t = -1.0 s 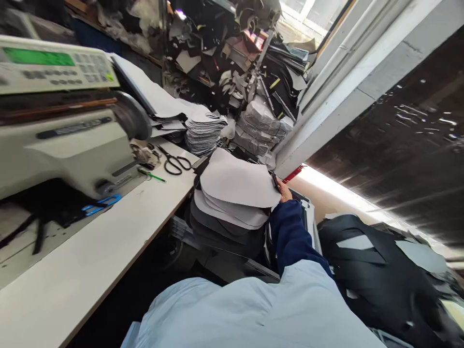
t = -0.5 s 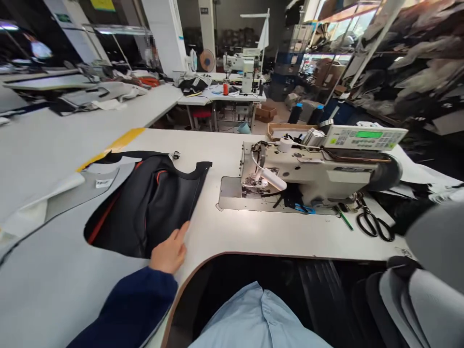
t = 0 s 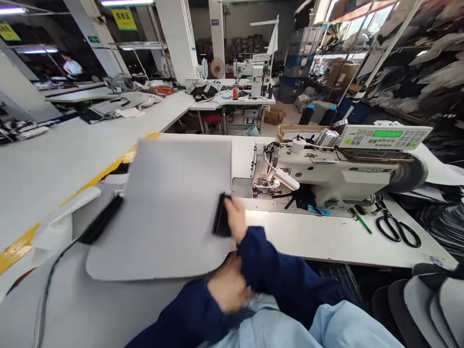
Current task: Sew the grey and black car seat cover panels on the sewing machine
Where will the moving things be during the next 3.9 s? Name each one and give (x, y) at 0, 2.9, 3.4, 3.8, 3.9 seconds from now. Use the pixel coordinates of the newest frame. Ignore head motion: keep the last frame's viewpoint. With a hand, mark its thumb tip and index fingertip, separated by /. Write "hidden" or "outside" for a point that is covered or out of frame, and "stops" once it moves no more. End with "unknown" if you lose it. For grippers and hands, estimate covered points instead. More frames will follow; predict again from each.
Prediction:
grey fabric panel with black tabs: (173, 209) hidden (207, 229) (209, 218) (211, 212)
large grey and black seat cover: (91, 300) hidden (163, 216) (165, 213) (167, 210)

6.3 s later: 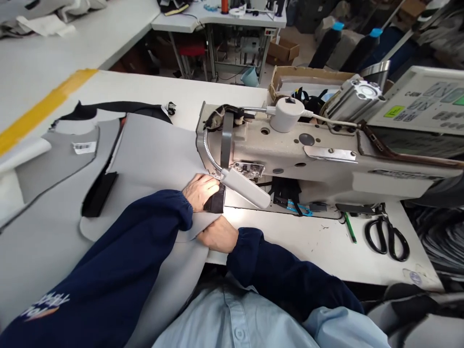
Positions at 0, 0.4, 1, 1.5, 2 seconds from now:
grey fabric panel with black tabs: (154, 172) (153, 158) (154, 164) (159, 163) (162, 150)
large grey and black seat cover: (67, 227) (76, 216) (68, 225) (77, 233) (89, 218)
right hand: (197, 228)/(194, 228) (213, 230)/(201, 218) (202, 229)/(199, 223) (213, 220)/(213, 220) (217, 198)/(214, 201)

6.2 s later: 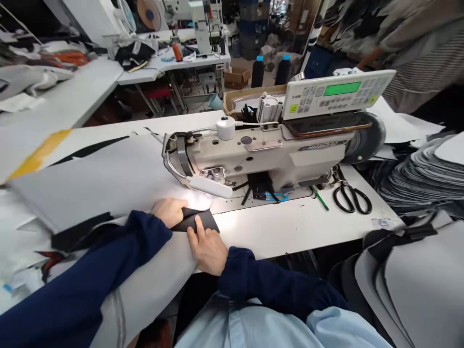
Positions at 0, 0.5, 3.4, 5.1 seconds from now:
grey fabric panel with black tabs: (109, 186) (136, 186) (135, 187) (129, 179)
left hand: (177, 207)/(184, 211) (181, 204)/(191, 201) unknown
right hand: (195, 250)/(188, 227) (194, 258)/(189, 228) (207, 236)/(196, 212) (198, 244)/(193, 224)

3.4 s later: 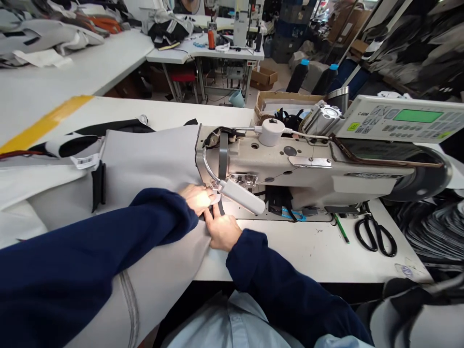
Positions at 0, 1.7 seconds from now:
grey fabric panel with black tabs: (149, 172) (145, 162)
large grey and black seat cover: (120, 276) (112, 267)
right hand: (213, 240)/(205, 211) (202, 247)/(200, 223)

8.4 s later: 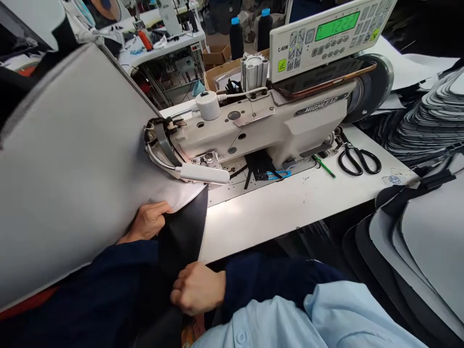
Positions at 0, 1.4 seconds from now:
grey fabric panel with black tabs: (76, 169) (68, 222)
large grey and black seat cover: (149, 280) (178, 317)
left hand: (158, 213)/(169, 217) (199, 222)/(207, 207)
right hand: (171, 304)/(177, 298) (195, 269)/(202, 273)

